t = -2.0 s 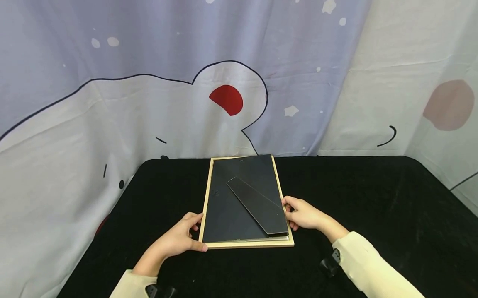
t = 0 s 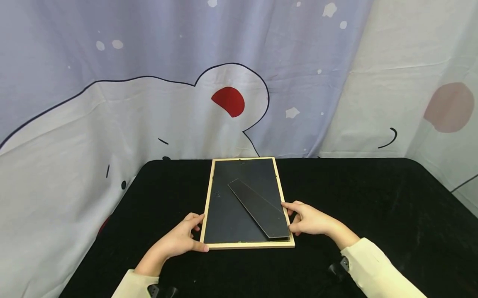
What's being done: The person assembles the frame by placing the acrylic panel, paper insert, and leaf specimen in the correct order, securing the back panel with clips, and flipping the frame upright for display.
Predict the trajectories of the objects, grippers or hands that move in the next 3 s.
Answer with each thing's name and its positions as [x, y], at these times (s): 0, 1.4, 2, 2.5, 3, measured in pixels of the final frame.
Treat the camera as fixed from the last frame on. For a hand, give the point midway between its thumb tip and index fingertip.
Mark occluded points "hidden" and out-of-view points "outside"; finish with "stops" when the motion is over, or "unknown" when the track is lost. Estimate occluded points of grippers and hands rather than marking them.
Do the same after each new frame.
left hand: [207, 229] [209, 219] [212, 223] stops
right hand: [283, 215] [281, 209] [281, 203] stops

